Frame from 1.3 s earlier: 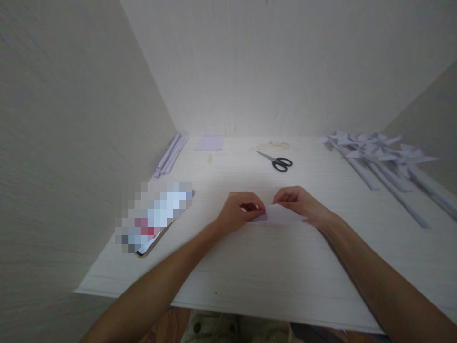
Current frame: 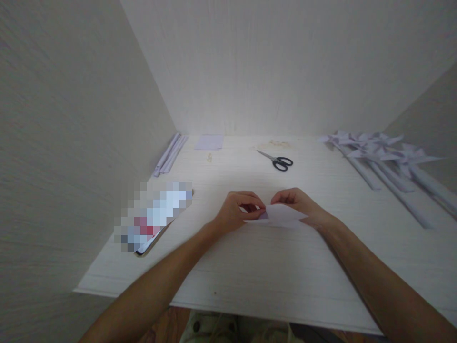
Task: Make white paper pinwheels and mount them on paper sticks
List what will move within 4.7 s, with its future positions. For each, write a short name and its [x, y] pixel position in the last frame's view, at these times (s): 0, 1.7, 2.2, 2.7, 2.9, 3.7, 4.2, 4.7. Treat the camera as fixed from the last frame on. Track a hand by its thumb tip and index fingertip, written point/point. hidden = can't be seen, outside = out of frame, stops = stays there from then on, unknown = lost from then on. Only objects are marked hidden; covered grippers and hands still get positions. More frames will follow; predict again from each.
white paper pinwheel head: [276, 215] [260, 199] [257, 203] [254, 191] [258, 192] stops
left hand: [265, 212]/[267, 211] [250, 183]/[259, 187] [256, 190]/[259, 200] [247, 185]/[256, 184] [250, 191]/[259, 185] stops
right hand: [271, 208]/[272, 210] [273, 207]/[266, 210] [269, 212]/[258, 213] [264, 200]/[267, 213] [262, 197]/[262, 218] [259, 204]/[263, 214] [261, 200]/[265, 210] [262, 200]/[265, 208]

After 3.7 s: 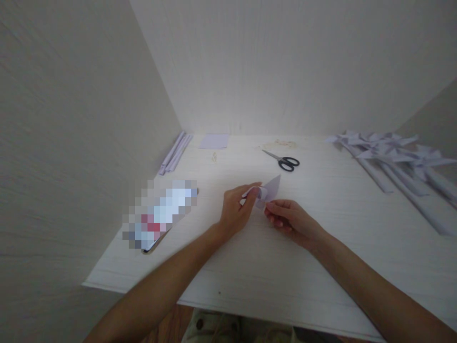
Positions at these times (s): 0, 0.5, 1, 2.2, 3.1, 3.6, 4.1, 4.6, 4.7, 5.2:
left hand: [256, 189]/[264, 184] [258, 189]/[266, 186] [259, 189]/[265, 187] [261, 192]/[269, 191] [261, 193]/[269, 191] [262, 193]/[270, 193] [263, 194]/[271, 193] [264, 194]/[273, 195] [263, 192]/[271, 192] [260, 199]/[269, 197]
right hand: [265, 205]/[269, 215] [267, 201]/[270, 210] [269, 201]/[271, 209] [268, 200]/[272, 209] [264, 202]/[270, 210] [266, 200]/[271, 210] [265, 202]/[270, 209] [266, 201]/[272, 204] [268, 200]/[271, 201] [272, 197]/[272, 197]

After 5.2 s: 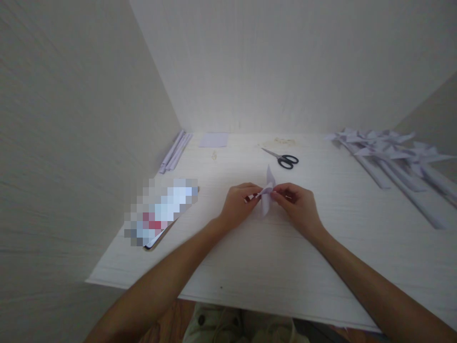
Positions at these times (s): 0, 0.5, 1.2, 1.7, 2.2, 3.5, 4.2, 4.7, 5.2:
white paper pinwheel head: [267, 191] [265, 192] [266, 196] [266, 193] [267, 195] [267, 192] [263, 191] [256, 184] [261, 193]
left hand: [259, 195]/[269, 194] [257, 194]/[263, 197] [263, 202]/[266, 206] [264, 198]/[268, 204] [268, 201]/[270, 203] [262, 199]/[267, 207] [259, 198]/[264, 207] [256, 191]/[258, 198] [263, 198]/[258, 203]
right hand: [272, 193]/[271, 194] [273, 194]/[275, 195] [272, 196]/[273, 198] [273, 195]/[274, 196] [271, 198]/[272, 202] [265, 204]/[275, 198] [270, 198]/[276, 193] [285, 185]/[289, 186] [288, 178]/[274, 184]

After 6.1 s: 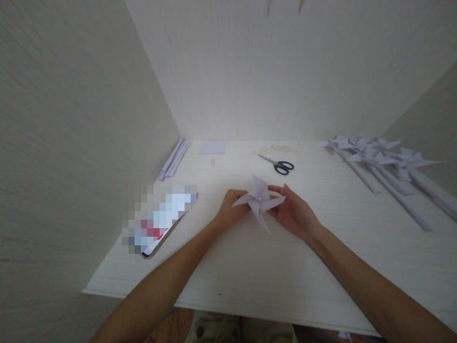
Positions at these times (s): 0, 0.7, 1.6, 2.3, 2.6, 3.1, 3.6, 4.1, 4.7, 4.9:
white paper pinwheel head: [259, 200] [256, 190] [277, 188] [278, 183] [277, 184] [270, 187] [271, 186] [288, 175] [278, 184] [272, 181]
rolled white paper stick: hidden hidden hidden hidden hidden hidden hidden [253, 186] [242, 212] [243, 214]
left hand: [257, 203]/[254, 208] [257, 194]/[257, 198] [265, 199]/[266, 207] [233, 181]/[232, 186] [184, 159]/[186, 159] [188, 160]/[185, 156] unknown
right hand: [283, 184]/[270, 188] [271, 196]/[267, 194] [270, 199]/[275, 200] [273, 195]/[279, 192] [272, 194]/[274, 193] [271, 194]/[270, 190] [270, 197]/[272, 189] [287, 184]/[288, 183] [276, 199]/[276, 191] [279, 196]/[276, 191]

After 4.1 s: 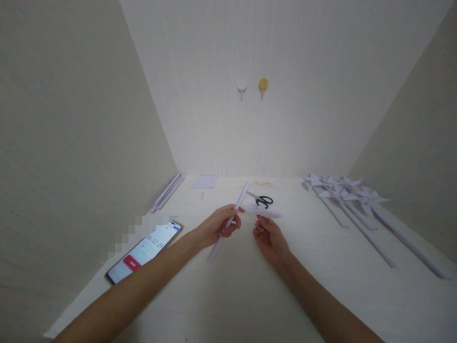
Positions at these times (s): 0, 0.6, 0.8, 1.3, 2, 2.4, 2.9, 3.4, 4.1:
white paper pinwheel head: [260, 211] [252, 219] [246, 215] [255, 218] [260, 222] [258, 224] [257, 223] [253, 222] [254, 223]
rolled white paper stick: [229, 220] [222, 245] [222, 248] [215, 255] [223, 277] [216, 264] [220, 273] [220, 276] [220, 277]
left hand: [239, 211]/[244, 213] [229, 222]/[233, 223] [230, 224]/[234, 223] [225, 217]/[226, 229] [240, 234]/[246, 236] [240, 230]/[247, 238] [245, 232]/[248, 246] [246, 237]/[247, 247] [248, 238]/[246, 249]
right hand: [259, 219]/[261, 217] [250, 232]/[250, 225] [251, 229]/[249, 225] [254, 220]/[253, 221] [258, 222]/[258, 224] [256, 224]/[255, 226] [255, 223]/[253, 226] stops

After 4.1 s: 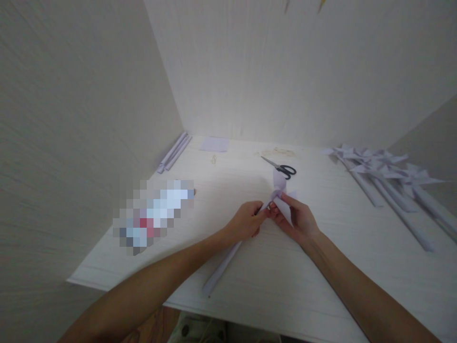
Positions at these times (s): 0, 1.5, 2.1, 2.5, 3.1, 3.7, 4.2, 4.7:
white paper pinwheel head: [280, 193] [275, 201] [274, 203] [275, 204] [271, 199] stops
right hand: [277, 194]/[278, 196] [272, 199]/[272, 199] [271, 203]/[270, 202] [270, 205]/[271, 205] [270, 202]/[271, 193] [273, 198]/[272, 198] stops

